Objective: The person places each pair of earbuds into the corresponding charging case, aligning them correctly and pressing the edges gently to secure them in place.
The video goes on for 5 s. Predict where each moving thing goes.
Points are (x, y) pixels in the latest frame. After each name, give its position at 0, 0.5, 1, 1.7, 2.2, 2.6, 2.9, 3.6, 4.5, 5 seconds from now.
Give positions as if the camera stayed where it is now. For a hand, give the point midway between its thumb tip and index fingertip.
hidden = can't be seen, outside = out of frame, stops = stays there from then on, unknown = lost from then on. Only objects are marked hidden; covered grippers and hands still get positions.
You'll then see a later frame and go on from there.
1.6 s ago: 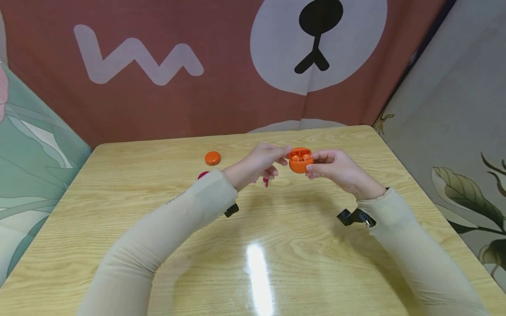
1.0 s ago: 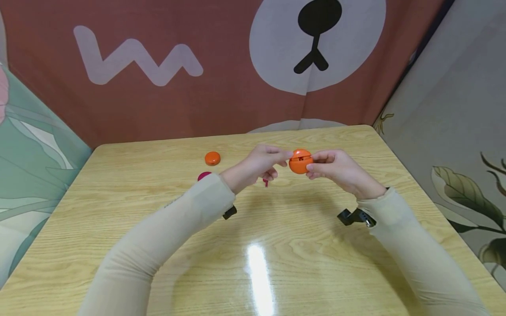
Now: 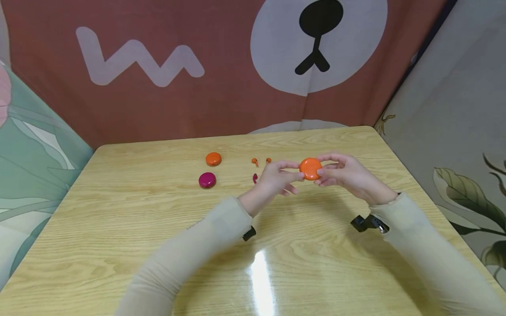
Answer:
orange round charging case: (311, 169) (316, 174) (320, 182) (320, 187) (328, 188) (333, 188) (336, 189) (345, 188) stops
left hand: (306, 171) (312, 176) (315, 184) (316, 189) (325, 192) (331, 196) (332, 195) (340, 195) (343, 194) (324, 190)
right hand: (317, 167) (323, 174) (327, 181) (327, 185) (335, 186) (340, 187) (342, 188) (351, 187) (356, 185) (358, 177)

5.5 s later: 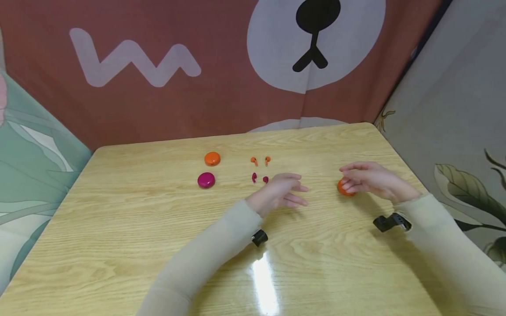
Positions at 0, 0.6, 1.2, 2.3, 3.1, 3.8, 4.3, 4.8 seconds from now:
left hand: (303, 181) (285, 183) (262, 180) (224, 180) (203, 181) (194, 184) stops
right hand: (344, 172) (326, 174) (306, 175) (274, 175) (254, 175) (236, 175) (222, 178) (216, 181)

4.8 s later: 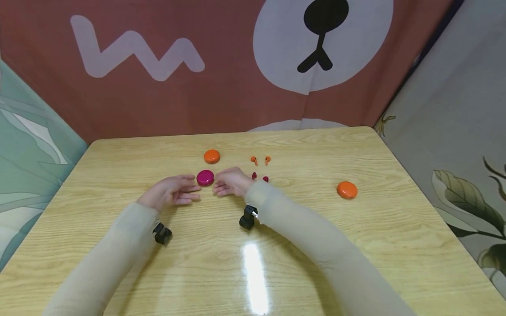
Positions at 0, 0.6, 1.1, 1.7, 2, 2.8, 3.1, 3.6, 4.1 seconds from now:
magenta round charging case: (206, 178) (206, 178) (206, 180) (211, 177) (215, 176) (227, 174) (231, 174) (239, 173) (248, 171)
left hand: (195, 180) (201, 181) (201, 182) (205, 179) (208, 178) (220, 175) (224, 175) (232, 175) (242, 171)
right hand: (215, 179) (214, 179) (213, 181) (218, 179) (222, 179) (234, 175) (239, 175) (246, 175) (255, 172)

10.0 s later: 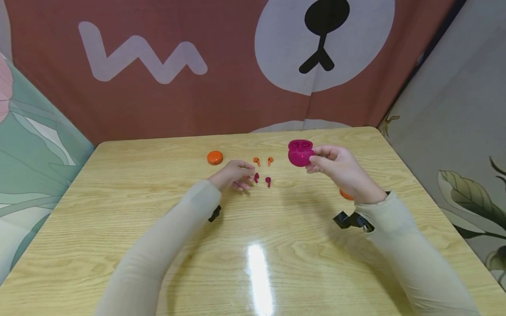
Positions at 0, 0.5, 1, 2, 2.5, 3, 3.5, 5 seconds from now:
magenta earbud: (256, 177) (256, 178) (256, 179) (256, 177) (255, 174) (256, 172) (258, 172) (279, 157)
left hand: (257, 171) (259, 172) (262, 174) (258, 174) (257, 172) (259, 169) (260, 169) (281, 152)

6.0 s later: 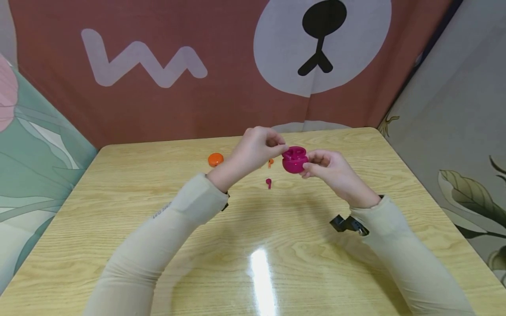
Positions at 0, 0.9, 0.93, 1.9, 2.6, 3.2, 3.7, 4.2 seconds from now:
left hand: (290, 150) (302, 152) (302, 152) (293, 152) (296, 150) (296, 148) (296, 152) (294, 154)

